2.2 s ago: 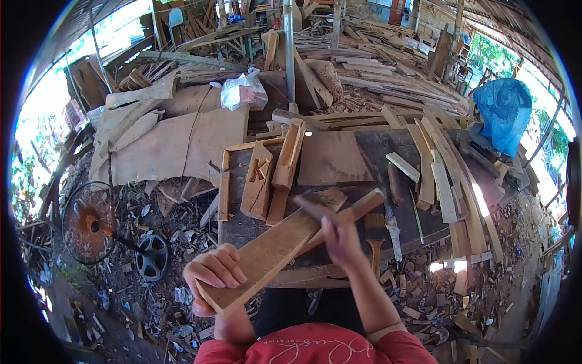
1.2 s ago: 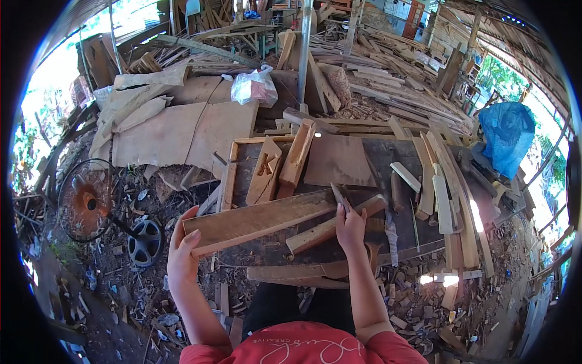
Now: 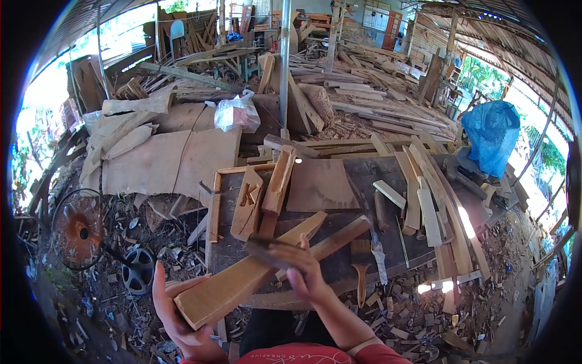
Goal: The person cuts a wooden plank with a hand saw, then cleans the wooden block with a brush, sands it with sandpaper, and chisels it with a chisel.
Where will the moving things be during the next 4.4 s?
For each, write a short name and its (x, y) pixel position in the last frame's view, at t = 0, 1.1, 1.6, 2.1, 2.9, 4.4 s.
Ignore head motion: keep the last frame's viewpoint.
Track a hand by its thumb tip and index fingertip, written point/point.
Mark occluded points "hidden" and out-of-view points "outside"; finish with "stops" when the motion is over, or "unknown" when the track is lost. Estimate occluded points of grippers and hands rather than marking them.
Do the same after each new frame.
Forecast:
tapered wooden block: (250, 273) (245, 272) (248, 271) (253, 273) (254, 273) (252, 258)
dark sandpaper block: (273, 255) (313, 224) (304, 223) (323, 217) (326, 228) (283, 235)
left hand: (210, 324)/(151, 261) (199, 328)/(182, 275) (203, 329)/(184, 272) (206, 335)/(189, 275) (211, 332)/(172, 253) (181, 281)/(178, 255)
right hand: (288, 264)/(277, 248) (313, 235)/(309, 223) (310, 236)/(305, 228) (323, 226)/(320, 217) (327, 241)/(328, 229) (291, 242)/(290, 231)

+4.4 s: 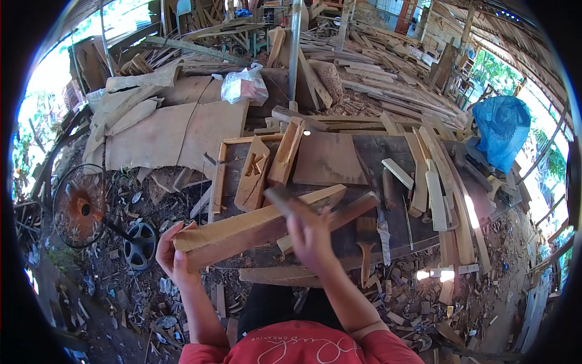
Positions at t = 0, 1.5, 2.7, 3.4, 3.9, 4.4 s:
tapered wooden block: (256, 228) (249, 230) (267, 222) (276, 228) (263, 215) (249, 225)
dark sandpaper block: (289, 206) hidden (297, 194) (331, 193) (346, 193) (330, 191)
left hand: (180, 252)/(178, 224) (173, 248)/(178, 233) (205, 261)/(182, 232) (216, 287)/(192, 253) (177, 231)/(157, 209) (175, 260)/(143, 220)

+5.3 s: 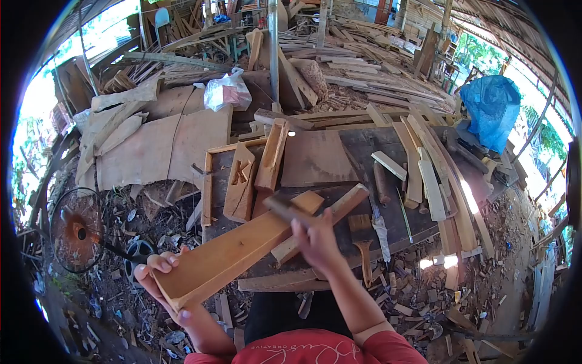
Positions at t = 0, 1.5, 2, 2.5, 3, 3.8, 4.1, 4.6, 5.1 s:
tapered wooden block: (238, 250) (227, 226) (234, 229) (236, 224) (226, 203) (312, 132) (319, 122) (304, 111) (306, 123)
dark sandpaper block: (289, 211) (311, 179) (236, 230) (355, 190) (406, 195) (392, 147) (392, 147) (392, 147) hidden
wooden-handled chisel: (379, 177) (379, 177) (379, 177) (379, 177) (379, 177) (379, 177) (383, 177) (397, 159) (399, 149)
left hand: (192, 324)/(139, 266) (182, 259)/(153, 230) (189, 261)/(173, 243) (180, 251)/(167, 232) (124, 185)/(118, 159) (281, 57)/(239, 39) (313, 50)/(278, 29) (309, 50)/(291, 25) (327, 49)/(288, 28)
right hand: (297, 222)/(292, 212) (309, 190)/(308, 180) (237, 258)/(222, 234) (366, 187)/(363, 188) (420, 181)/(421, 185) (390, 188)/(401, 176) (382, 194)/(393, 180) (408, 153)/(414, 152) (407, 127)/(412, 133)

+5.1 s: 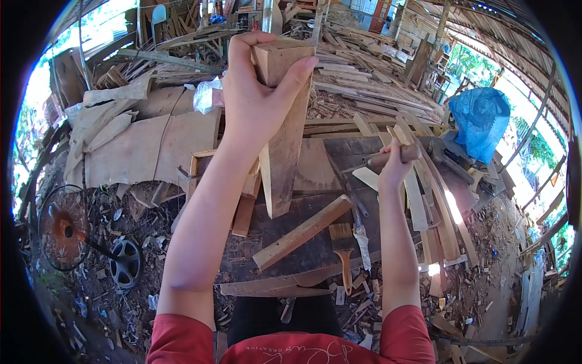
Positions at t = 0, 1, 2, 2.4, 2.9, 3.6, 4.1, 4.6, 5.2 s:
wooden-handled chisel: (382, 160) (376, 146) (360, 132) (357, 138) (352, 133) (344, 125) (338, 127) (339, 130) (328, 144)
left hand: (309, 64)/(273, 41) (308, 59)/(269, 39) (306, 58)/(268, 40) (303, 57)/(269, 39) (297, 54)/(265, 38) (294, 54)/(265, 38) (296, 59)/(266, 41) (298, 57)/(267, 39) (306, 60)/(274, 39)
right hand: (391, 139)/(396, 144) (412, 113)/(399, 113) (437, 93)/(392, 82) (440, 92)/(392, 92) (427, 83)/(382, 86) (412, 57)/(372, 68) (388, 56)/(355, 72) (382, 68)/(355, 81) (371, 79)/(346, 95)

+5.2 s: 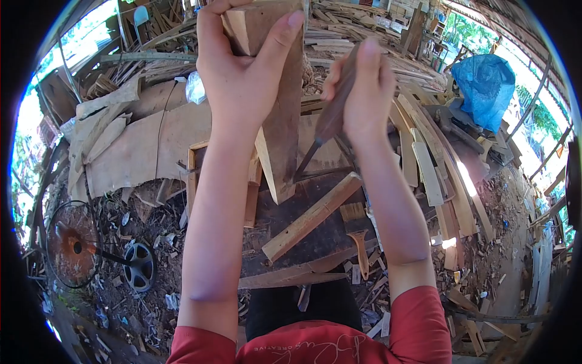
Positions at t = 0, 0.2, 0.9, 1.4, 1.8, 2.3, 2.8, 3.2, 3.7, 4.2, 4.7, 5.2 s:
tapered wooden block: (281, 123) (280, 121) (277, 123) (280, 121) (279, 120) (279, 119) (276, 121) (280, 120) (281, 120) (279, 117) (282, 112) (280, 108)
wooden-handled chisel: (331, 118) (334, 112) (334, 111) (341, 107) (341, 106) (329, 125) (337, 120) (355, 113) (353, 112) (335, 123) (334, 132) (336, 126)
right hand: (376, 36)/(347, 59) (381, 31)/(349, 53) (382, 30)/(353, 53) (390, 30)/(359, 50) (383, 31)/(356, 53) (361, 59)/(345, 80) (384, 46)/(358, 68) (418, 41)/(387, 55) (411, 41)/(377, 57) (377, 54)/(358, 69) (367, 67)/(346, 84) (375, 63)/(356, 73)

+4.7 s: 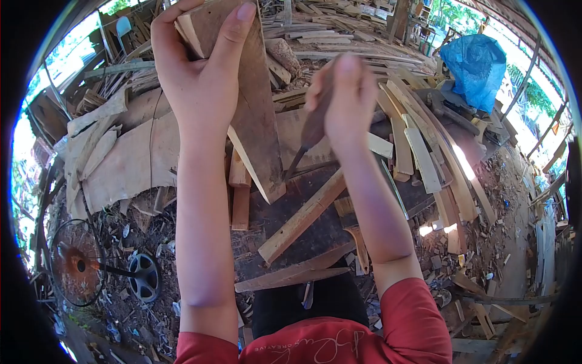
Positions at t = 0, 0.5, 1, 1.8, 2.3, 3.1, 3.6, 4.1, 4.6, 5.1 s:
tapered wooden block: (252, 114) (249, 109) (250, 111) (251, 106) (258, 102) (250, 106) (250, 107) (251, 109) (253, 107) (255, 114)
wooden-handled chisel: (314, 127) (315, 121) (310, 131) (317, 134) (308, 144) (315, 134) (309, 135) (330, 123) (326, 121) (320, 128)
left hand: (243, 9)/(201, 5) (238, 10)/(199, 6) (242, 11)/(199, 7) (231, 12)/(191, 12) (244, 10)/(198, 7) (232, 11)/(192, 9) (237, 12)/(195, 10) (231, 13)/(195, 9) (234, 11)/(197, 7) (239, 11)/(202, 5)
right hand: (343, 54)/(323, 75) (351, 48)/(332, 61) (337, 69)/(323, 79) (346, 73)/(330, 82) (320, 90)/(314, 97) (345, 69)/(331, 76) (332, 78)/(323, 82) (389, 54)/(358, 65) (380, 38)/(343, 61) (371, 37)/(336, 60)

